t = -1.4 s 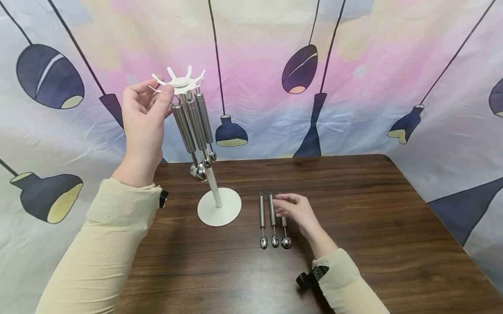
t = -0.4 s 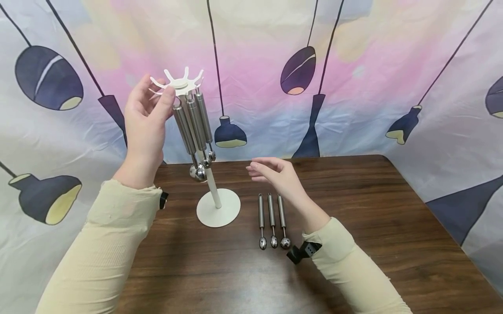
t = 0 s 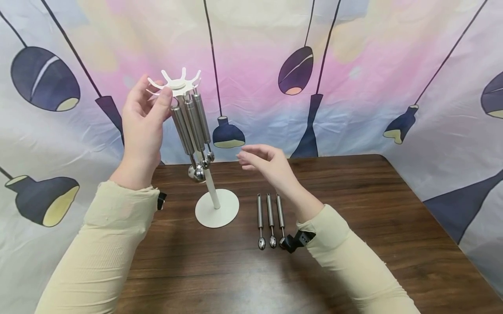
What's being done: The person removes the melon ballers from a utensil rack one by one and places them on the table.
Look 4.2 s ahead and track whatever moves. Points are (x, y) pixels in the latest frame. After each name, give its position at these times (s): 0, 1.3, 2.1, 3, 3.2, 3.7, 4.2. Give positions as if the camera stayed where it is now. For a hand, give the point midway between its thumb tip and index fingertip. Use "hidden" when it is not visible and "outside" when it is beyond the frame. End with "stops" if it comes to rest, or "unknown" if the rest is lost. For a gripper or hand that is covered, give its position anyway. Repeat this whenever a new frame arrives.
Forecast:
small steel melon baller: (204, 124) (202, 122) (207, 123) (225, 131) (230, 136) (248, 150) (271, 157)
right hand: (234, 152) (196, 130) (201, 129) (217, 139) (223, 146) (239, 159) (262, 163)

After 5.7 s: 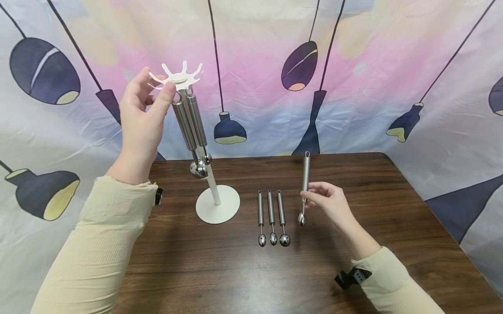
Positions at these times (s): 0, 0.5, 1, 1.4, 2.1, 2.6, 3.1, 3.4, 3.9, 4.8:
small steel melon baller: (305, 187) (302, 201) (297, 211) (293, 214) (291, 215) (290, 216) (290, 216) (290, 216) (290, 217) (291, 223)
right hand: (298, 191) (297, 204) (292, 213) (288, 215) (286, 217) (286, 219) (286, 218) (286, 217) (286, 215) (280, 199)

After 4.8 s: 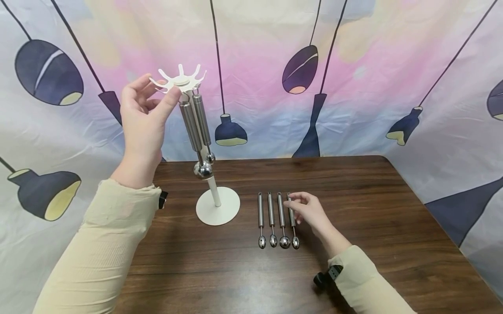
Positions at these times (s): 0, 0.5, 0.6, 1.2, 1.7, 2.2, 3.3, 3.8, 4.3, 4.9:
small steel melon baller: (204, 125) (204, 125) (204, 125) (204, 125) (204, 125) (204, 125) (213, 122) (229, 131) (256, 151) (291, 176)
right hand: (281, 201) (265, 190) (263, 188) (245, 166) (228, 150) (207, 136) (203, 129) (219, 139) (244, 158) (280, 184)

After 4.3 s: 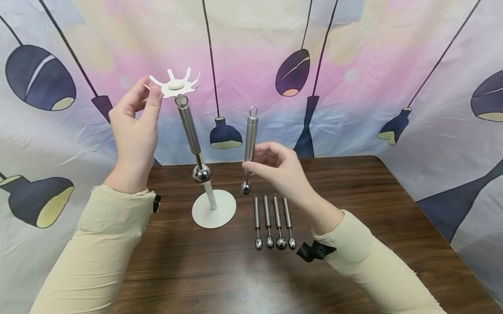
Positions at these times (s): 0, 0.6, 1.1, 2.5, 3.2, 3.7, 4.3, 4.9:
small steel melon baller: (250, 152) (285, 176) (315, 182) (306, 209) (299, 216) stops
left hand: (148, 80) (147, 81) (147, 81) (152, 85) stops
right hand: (239, 160) (274, 185) (306, 189) (301, 210) (294, 217) stops

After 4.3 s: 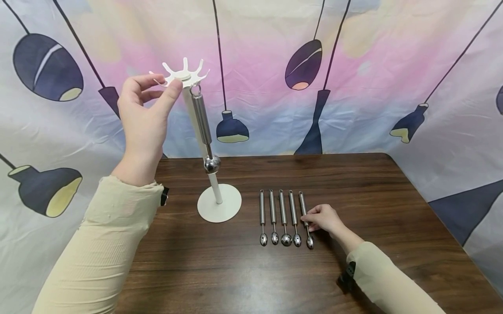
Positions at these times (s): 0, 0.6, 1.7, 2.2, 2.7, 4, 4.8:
small steel melon baller: (305, 218) (306, 217) (316, 232) stops
large steel melon baller: (204, 127) (204, 127) (204, 127) (204, 127) (204, 127) (210, 126) (233, 122)
left hand: (163, 80) (162, 76) (169, 72) (157, 64) stops
right hand: (298, 219) (299, 217) (278, 187) (256, 174) (236, 156) (202, 129) (220, 127)

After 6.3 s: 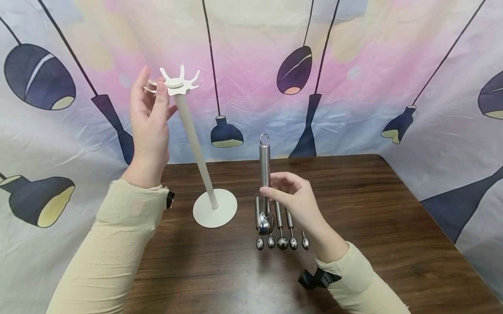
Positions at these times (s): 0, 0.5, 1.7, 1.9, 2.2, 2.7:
large steel melon baller: (266, 183) (285, 195) (317, 208) (316, 211) (314, 215) (313, 217)
left hand: (148, 73) (148, 79) (150, 82) (151, 85) (149, 92) (150, 111)
right hand: (258, 185) (279, 194) (310, 202) (310, 204) (307, 206) (306, 210)

